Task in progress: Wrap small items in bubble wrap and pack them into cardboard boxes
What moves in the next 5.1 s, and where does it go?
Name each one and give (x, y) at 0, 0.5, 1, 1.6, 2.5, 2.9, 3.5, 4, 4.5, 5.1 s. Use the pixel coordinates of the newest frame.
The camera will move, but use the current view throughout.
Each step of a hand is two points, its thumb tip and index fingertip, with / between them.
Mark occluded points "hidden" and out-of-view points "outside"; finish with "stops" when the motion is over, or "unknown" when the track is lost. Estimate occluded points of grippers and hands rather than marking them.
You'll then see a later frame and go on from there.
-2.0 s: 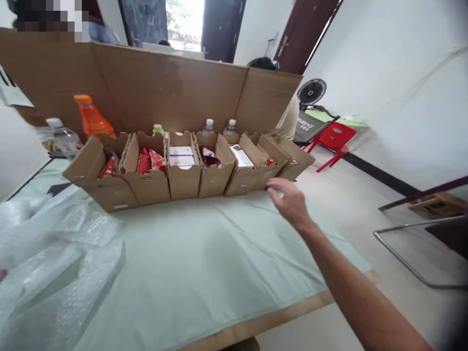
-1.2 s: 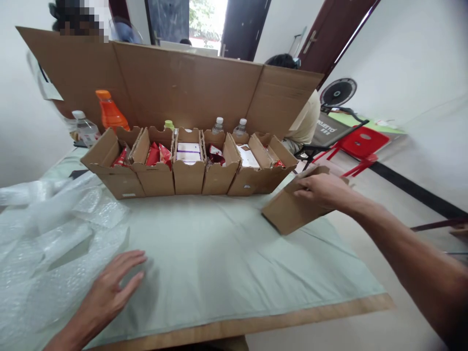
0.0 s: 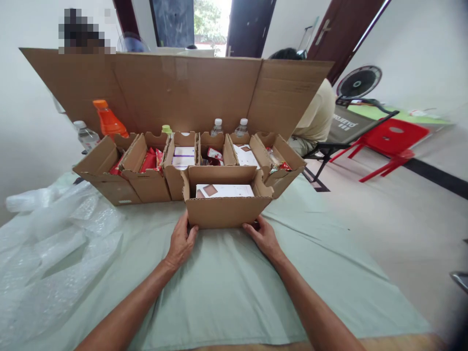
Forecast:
bubble wrap sheet: hidden (83, 268) (87, 257) (147, 316) (187, 284) (186, 287) (190, 284) (182, 281) (172, 275) (174, 279)
left hand: (194, 225)/(193, 210) (193, 254)/(191, 230) (83, 271)/(86, 256) (134, 319)/(136, 319) (124, 274)/(128, 255) (120, 265)/(125, 257) (117, 281)/(126, 261) (120, 273)/(122, 269) (114, 266)/(121, 262) (118, 275)/(122, 268)

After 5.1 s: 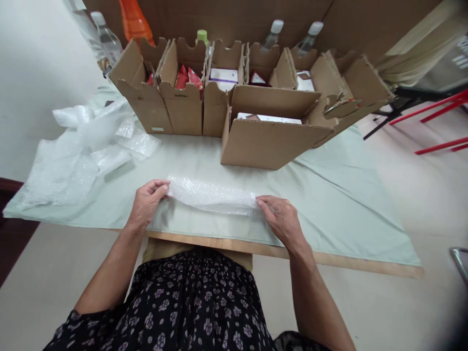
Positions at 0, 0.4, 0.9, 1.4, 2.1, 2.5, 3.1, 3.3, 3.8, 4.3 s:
bubble wrap sheet: (213, 197) (219, 202) (223, 200) (218, 200) stops
left hand: (170, 186)/(169, 183) (168, 194)/(164, 185) (166, 214)/(166, 199) (159, 204)/(157, 195) (187, 200)/(185, 185) (218, 199)/(218, 183) (185, 185)/(179, 171) (186, 185)/(180, 171) (213, 187)/(211, 172) (185, 172)/(178, 160)
right hand: (260, 200)/(255, 202) (263, 186)/(263, 195) (271, 173)/(270, 173) (273, 186)/(276, 174) (260, 199)/(265, 187) (226, 194)/(228, 179) (253, 195)/(259, 182) (252, 194)/(257, 182) (222, 188)/(223, 175) (262, 187)/(267, 176)

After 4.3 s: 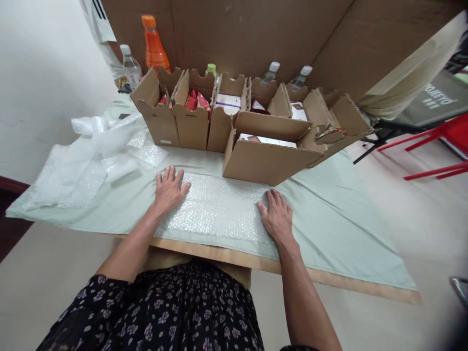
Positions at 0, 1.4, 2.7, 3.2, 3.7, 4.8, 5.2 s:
bubble wrap sheet: (216, 207) (219, 207) (224, 200) (223, 200) (218, 200) (209, 206) (203, 200)
left hand: (188, 183)/(182, 171) (176, 222)/(186, 216) (178, 193)/(177, 196) (178, 192)/(176, 185) (203, 212)/(208, 207) (179, 171)/(184, 172) (184, 179)/(193, 174)
right hand: (260, 201)/(265, 192) (262, 228)/(257, 224) (266, 204)/(271, 194) (268, 204)/(272, 195) (227, 219)/(222, 213) (230, 234)/(234, 212) (211, 231)/(207, 225)

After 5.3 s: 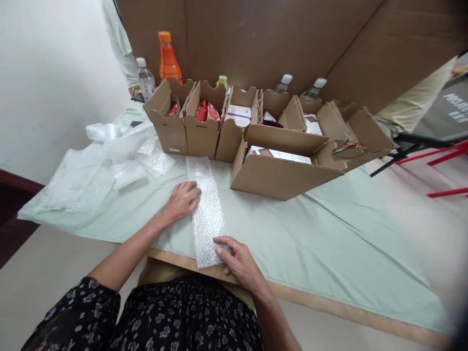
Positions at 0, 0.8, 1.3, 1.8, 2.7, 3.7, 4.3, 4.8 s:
bubble wrap sheet: (208, 212) (199, 214) (201, 208) (202, 200) (200, 197) (204, 204) stops
left hand: (194, 196)/(201, 192) (187, 257)/(192, 240) (187, 260)/(199, 236) (189, 225)/(193, 213) (189, 236)/(197, 228) (187, 228)/(192, 220) (188, 231)/(193, 226) (191, 223)/(194, 212)
right hand: (215, 249)/(210, 242) (206, 251)/(200, 248) (216, 239)/(207, 236) (211, 250)/(205, 240) (203, 233)/(198, 231) (208, 239)/(203, 232) (208, 233)/(205, 228) (210, 232)/(205, 221)

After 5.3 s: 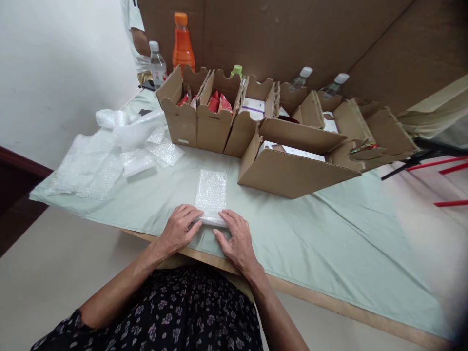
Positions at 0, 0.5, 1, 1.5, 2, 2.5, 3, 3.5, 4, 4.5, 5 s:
bubble wrap sheet: (211, 198) (211, 196) (210, 196) (209, 200) (209, 207) (209, 203) (207, 207) (210, 205) (215, 218) (222, 227) (297, 198)
left hand: (200, 219)/(205, 216) (200, 210)/(202, 204) (201, 204)/(201, 201) (199, 199)/(198, 204) (200, 207)/(200, 209) (200, 216)/(204, 211) (198, 215)/(201, 205) (194, 210)/(190, 197) (213, 228)/(217, 211) (216, 232)/(222, 221) (245, 184)/(252, 172)
right hand: (217, 227)/(216, 214) (217, 221)/(214, 205) (217, 219)/(212, 209) (217, 223)/(212, 215) (216, 231)/(211, 223) (216, 224)/(218, 209) (216, 222)/(216, 209) (216, 213)/(214, 205) (219, 228)/(223, 201) (229, 233)/(226, 220) (307, 201)/(306, 192)

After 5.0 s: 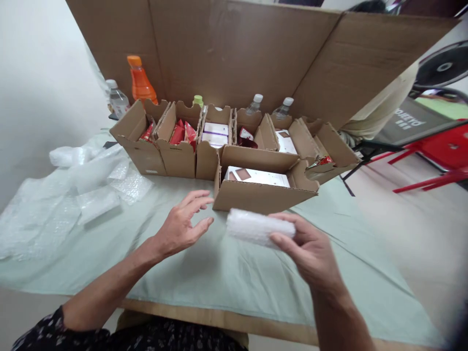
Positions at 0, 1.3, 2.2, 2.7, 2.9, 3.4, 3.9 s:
bubble wrap sheet: (260, 228) (319, 151) (310, 164) (275, 159) (243, 158) (227, 168) (232, 174)
left hand: (209, 217)/(214, 203) (220, 159)/(224, 154) (255, 172)/(254, 174) (230, 188)/(231, 188) (227, 187)/(228, 186) (224, 186)/(225, 189) (224, 188)/(225, 186)
right hand: (268, 231)/(268, 220) (320, 157)/(333, 151) (319, 171)/(326, 165) (282, 163)/(281, 153) (253, 160)/(246, 160) (238, 168)/(235, 176) (242, 171)/(224, 171)

